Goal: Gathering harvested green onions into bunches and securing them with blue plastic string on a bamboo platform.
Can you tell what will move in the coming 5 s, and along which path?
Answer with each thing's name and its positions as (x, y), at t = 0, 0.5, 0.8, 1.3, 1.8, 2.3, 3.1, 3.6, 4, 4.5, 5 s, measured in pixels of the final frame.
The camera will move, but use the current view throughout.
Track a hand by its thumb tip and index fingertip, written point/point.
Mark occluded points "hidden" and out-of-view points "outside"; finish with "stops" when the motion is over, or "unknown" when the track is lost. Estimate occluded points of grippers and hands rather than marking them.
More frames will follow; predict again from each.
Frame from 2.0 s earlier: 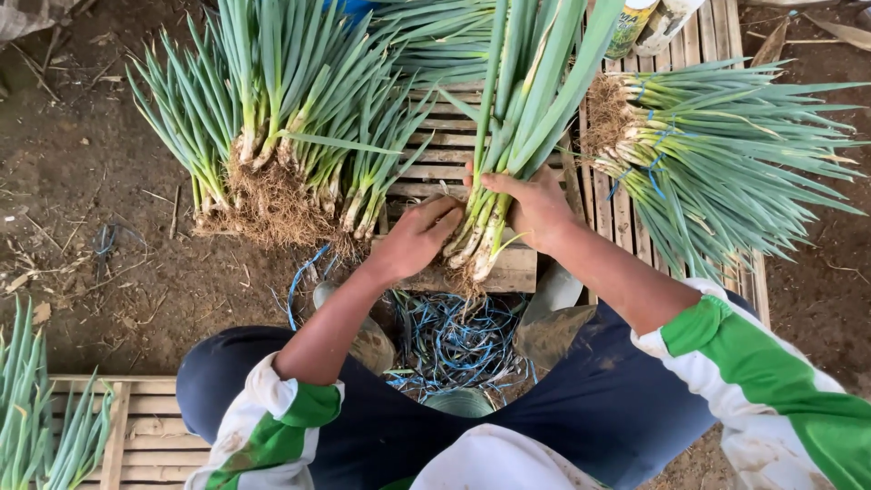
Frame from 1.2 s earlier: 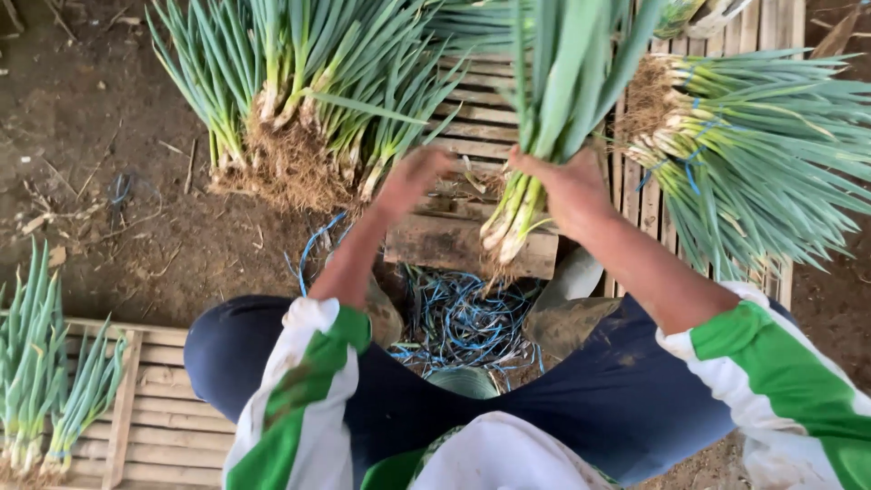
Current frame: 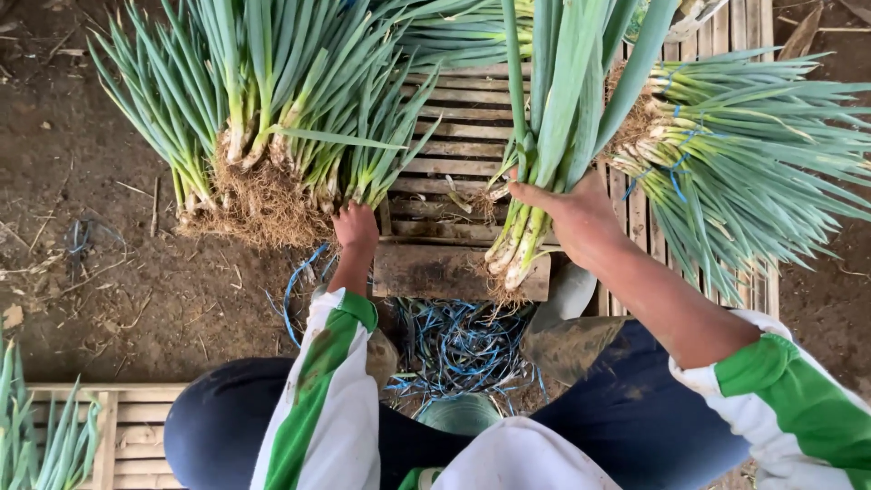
large untied bunch of green onions: (561, 136) (555, 146) (557, 154) (564, 143) (559, 151) (551, 157) (480, 169) (486, 178) (495, 176) (487, 185) (473, 184)
single green onion stalk: (388, 152) (429, 169) (433, 119) (508, 139) (512, 151) hidden hidden hidden hidden hidden hidden
left hand: (363, 220)/(365, 218) (419, 192)/(411, 194) (423, 209)/(418, 202) (466, 245)/(466, 221) (473, 260)/(479, 228) (526, 287)/(462, 235) (454, 237)/(439, 218) (454, 239)/(430, 221) (453, 237)/(424, 207) (446, 236)/(419, 195) (433, 245)/(400, 198)
right hand: (515, 192)/(550, 186) (515, 182)/(558, 172) (517, 195)/(544, 187) (516, 190)/(517, 172) (509, 199)/(516, 167) (471, 218)/(500, 179) (464, 260)/(488, 232) (462, 253)/(470, 217) (485, 254)/(480, 226) (467, 260)/(457, 220) (466, 269)/(457, 237)

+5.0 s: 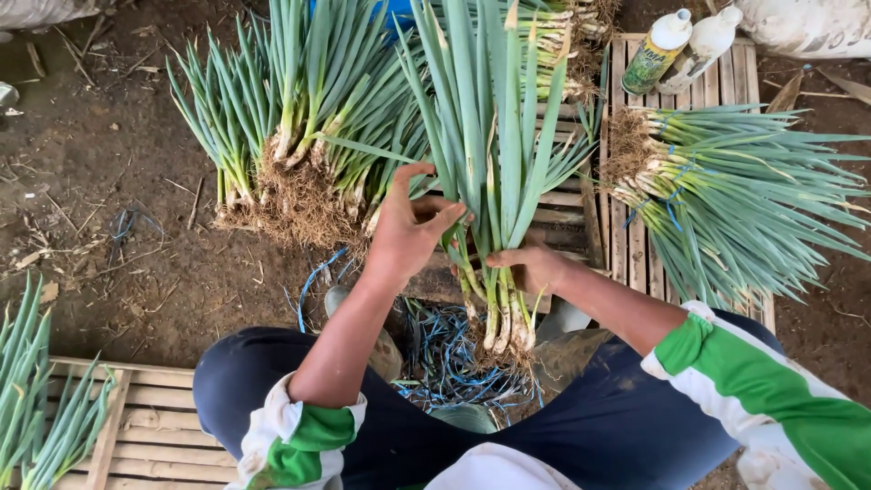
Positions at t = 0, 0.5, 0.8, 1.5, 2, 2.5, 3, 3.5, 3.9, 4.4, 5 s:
large untied bunch of green onions: (493, 177) (486, 176) (481, 175) (478, 175) (478, 175) (485, 175) (473, 185) (538, 166) (538, 163) (541, 166) (508, 180)
left hand: (459, 209)/(434, 172) (452, 205)/(429, 185) (447, 211)/(427, 188) (441, 227)/(434, 220) (387, 164)/(375, 156) (424, 159)/(422, 167) (387, 142)/(339, 109) (496, 242)/(480, 217) (491, 251)/(480, 236) (509, 259)/(482, 243) (518, 292)/(498, 254)
right hand: (480, 261)/(472, 235) (475, 265)/(472, 231) (483, 264)/(488, 230) (494, 258)/(505, 230) (491, 257)/(502, 231) (474, 255)/(497, 222) (472, 267)/(468, 237) (491, 212)/(512, 195) (487, 209)/(504, 189) (490, 209)/(503, 191) (482, 243)/(494, 226)

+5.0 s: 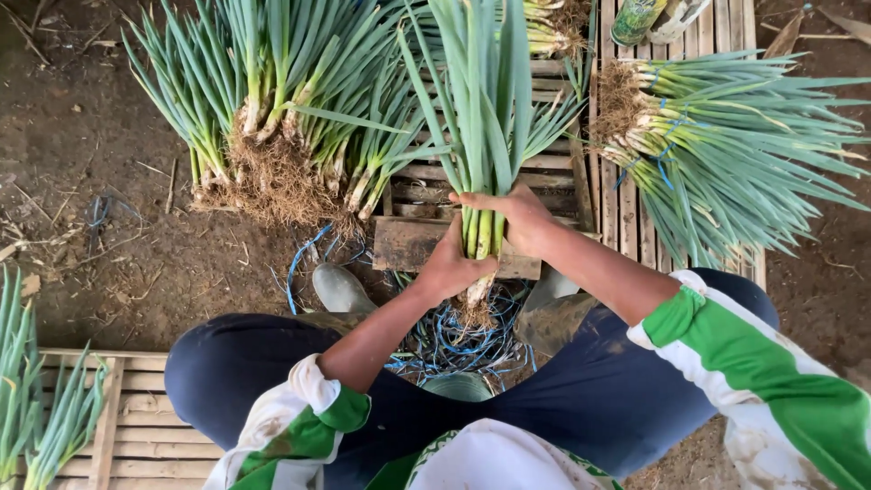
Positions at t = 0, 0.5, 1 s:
large untied bunch of green onions: (485, 143) (487, 153) (418, 158)
left hand: (499, 260)/(479, 223) (504, 279)/(469, 240) (456, 259)/(444, 234)
right hand: (460, 211)/(473, 194) (450, 209)/(479, 208) (488, 154)/(472, 167)

